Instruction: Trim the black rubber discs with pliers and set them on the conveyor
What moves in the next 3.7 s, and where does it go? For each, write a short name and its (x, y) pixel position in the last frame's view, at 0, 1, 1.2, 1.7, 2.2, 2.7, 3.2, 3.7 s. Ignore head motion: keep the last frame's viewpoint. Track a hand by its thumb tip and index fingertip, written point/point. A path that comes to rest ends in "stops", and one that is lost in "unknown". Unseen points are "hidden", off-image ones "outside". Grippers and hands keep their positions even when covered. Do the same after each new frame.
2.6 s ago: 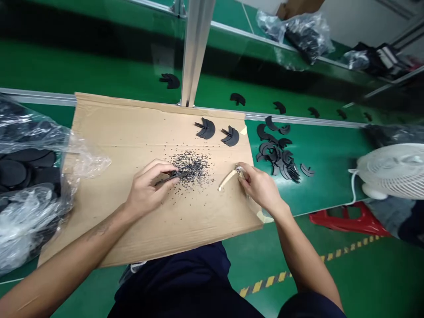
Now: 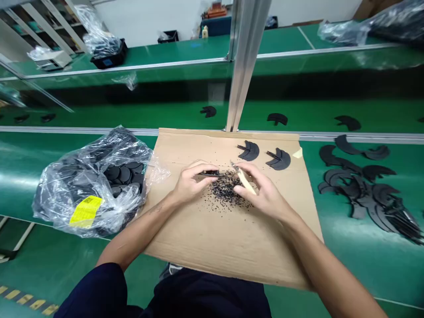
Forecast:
cream-handled cutting pliers: (244, 179) (234, 188) (237, 184) (238, 191) (242, 187) (238, 190) (237, 191) (243, 183)
assembled black rubber disc: (208, 174) (213, 183) (211, 180) (212, 177) (216, 182) (221, 190) (220, 192) (214, 179)
left hand: (219, 175)/(219, 170) (218, 188)/(222, 181) (219, 185)/(222, 177) (214, 179)/(209, 171) (214, 182)/(223, 176) (216, 188)/(228, 182) (214, 189)/(227, 185) (214, 182)/(217, 179)
right hand: (235, 186)/(233, 164) (235, 193)/(228, 180) (235, 190)/(230, 177) (234, 196)/(228, 183) (238, 195)/(236, 176) (239, 194)/(234, 179) (239, 193)/(233, 181) (243, 188)/(237, 174)

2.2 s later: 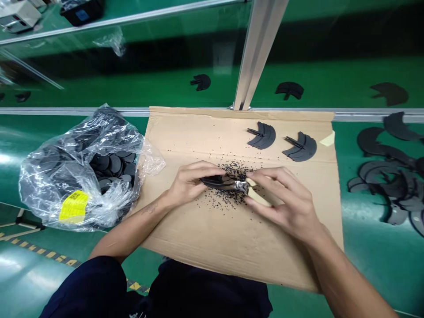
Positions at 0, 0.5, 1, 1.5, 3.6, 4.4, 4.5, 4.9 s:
cream-handled cutting pliers: (251, 189) (246, 189) (245, 191) (253, 183) (274, 175) (282, 176) (280, 177) (278, 184)
assembled black rubber disc: (218, 182) (224, 191) (223, 194) (214, 178) (117, 94) stops
black crescent piece with stem: (201, 82) (201, 82) (201, 82) (201, 82) (248, 183) (254, 184) (253, 188) (251, 191)
small black rubber disc: hidden hidden hidden hidden hidden (123, 143) (143, 147) (227, 173)
left hand: (216, 178)/(227, 172) (218, 185)/(233, 181) (216, 187)/(232, 184) (215, 181)/(219, 175) (166, 156)/(167, 164) (119, 144)/(121, 147) (138, 147)/(139, 145) (229, 178)/(221, 158)
right hand: (245, 196)/(244, 175) (246, 194)/(241, 176) (246, 193)/(240, 179) (252, 188)/(246, 170) (249, 178)/(261, 181) (255, 176)/(264, 181) (255, 177)/(260, 180) (256, 184)/(264, 191)

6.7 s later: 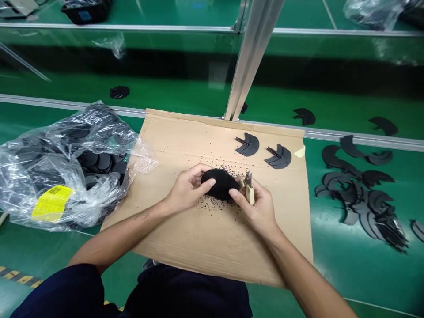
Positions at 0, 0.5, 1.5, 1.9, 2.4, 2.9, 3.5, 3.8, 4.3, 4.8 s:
cream-handled cutting pliers: (249, 189) (253, 197) (243, 203) (242, 204) (243, 206) (253, 195) (237, 194) (237, 195) (239, 189) (232, 205)
black crescent piece with stem: (226, 185) (229, 187) (222, 194) (221, 197) (221, 197) (220, 191) (217, 193) (217, 195) (217, 191) (220, 192)
small black rubber disc: (213, 182) (217, 185) (211, 192) (209, 195) (211, 195) (205, 192) (207, 193) (207, 194) (206, 191) (212, 192)
left hand: (217, 178)/(216, 176) (216, 182)/(222, 166) (221, 197)/(227, 186) (221, 198)/(227, 187) (220, 200)/(225, 191) (220, 195)/(226, 182) (219, 196)/(228, 186) (219, 198)/(228, 189) (219, 195)/(227, 186) (212, 187)/(222, 185)
right hand: (229, 187)/(235, 186) (235, 190)/(235, 188) (226, 198)/(226, 196) (226, 199)/(226, 198) (226, 200)/(224, 198) (234, 190)/(234, 186) (235, 189)/(231, 186) (240, 187)/(234, 188) (242, 185)/(238, 182) (234, 194)/(227, 195)

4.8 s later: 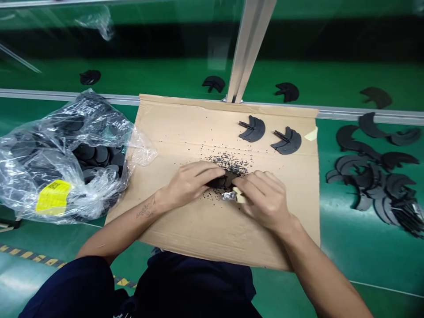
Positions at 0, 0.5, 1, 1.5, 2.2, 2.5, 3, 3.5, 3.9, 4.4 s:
cream-handled cutting pliers: (237, 195) (245, 182) (243, 184) (242, 186) (246, 177) (244, 179) (256, 178) (251, 181) (255, 174) (264, 176)
black crescent piece with stem: (224, 181) (228, 184) (226, 187) (227, 188) (166, 62) (139, 77) stops
small black rubber disc: (215, 182) (215, 180) (214, 184) (215, 185) (160, 62) (136, 78) stops
black crescent piece with stem: (214, 84) (214, 84) (214, 84) (214, 84) (214, 84) (214, 84) (220, 96) (223, 184) (227, 178) (251, 184)
small black rubber disc: hidden hidden hidden hidden hidden hidden hidden hidden (113, 147) (91, 145)
left hand: (215, 176)/(225, 174) (212, 177)/(227, 173) (213, 179)/(230, 179) (218, 184)/(231, 179) (165, 76)/(166, 66) (191, 80)/(188, 76) (197, 99)/(203, 98) (131, 147)/(129, 156) (113, 141)/(119, 143) (84, 138)/(93, 131)
right hand: (239, 183)/(231, 184) (250, 175)/(242, 173) (247, 175)/(240, 172) (246, 176)/(239, 178) (250, 174)/(246, 173) (251, 176)/(247, 175) (246, 173)/(249, 153) (236, 178)/(237, 177) (238, 170)/(251, 178) (244, 170)/(261, 180)

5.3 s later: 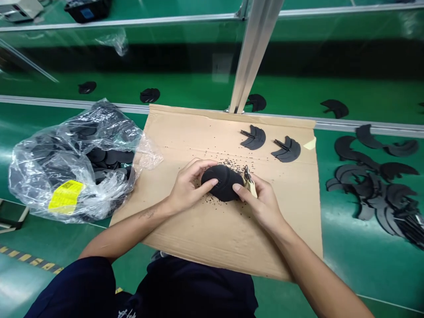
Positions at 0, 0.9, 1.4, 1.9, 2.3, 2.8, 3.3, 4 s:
cream-handled cutting pliers: (250, 183) (243, 191) (247, 202) (243, 206) (248, 200) (237, 193) (235, 198) (239, 192)
black crescent piece with stem: (229, 184) (228, 193) (225, 194) (222, 196) (222, 193) (217, 191) (218, 198) (219, 190)
small black rubber disc: (213, 179) (214, 191) (208, 191) (208, 193) (206, 190) (203, 192) (208, 196) (205, 188)
left hand: (217, 179)/(216, 164) (221, 191)/(229, 180) (222, 197)/(225, 182) (221, 198)/(223, 189) (221, 198)/(226, 184) (219, 198)/(225, 185) (218, 202)/(226, 192) (215, 192)/(219, 182)
right hand: (231, 181)/(240, 187) (224, 189)/(229, 185) (230, 196)/(228, 196) (227, 198)/(226, 198) (225, 197)/(229, 194) (233, 189)/(230, 187) (236, 190)/(232, 193) (228, 191)/(226, 183)

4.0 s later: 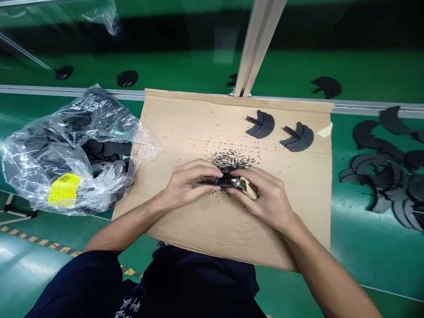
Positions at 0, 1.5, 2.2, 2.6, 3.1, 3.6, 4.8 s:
cream-handled cutting pliers: (245, 185) (239, 194) (252, 177) (251, 182) (254, 186) (259, 190) (278, 165)
black crescent piece with stem: (224, 184) (227, 199) (210, 154) (172, 63) (134, 67) stops
small black rubber disc: (209, 182) (211, 197) (195, 155) (166, 65) (131, 68) stops
black crescent piece with stem: (233, 79) (233, 79) (233, 79) (233, 79) (234, 93) (249, 125) (251, 171)
left hand: (220, 185)/(224, 175) (222, 197)/(226, 191) (204, 153)/(210, 151) (168, 71)/(173, 63) (230, 92)/(232, 90) (236, 118)/(239, 121) (125, 143)/(132, 136)
right hand: (233, 184)/(231, 176) (240, 182)/(235, 183) (259, 175)/(252, 168) (256, 185)/(252, 179) (252, 192)/(251, 177) (257, 189)/(261, 162) (249, 164)/(250, 161)

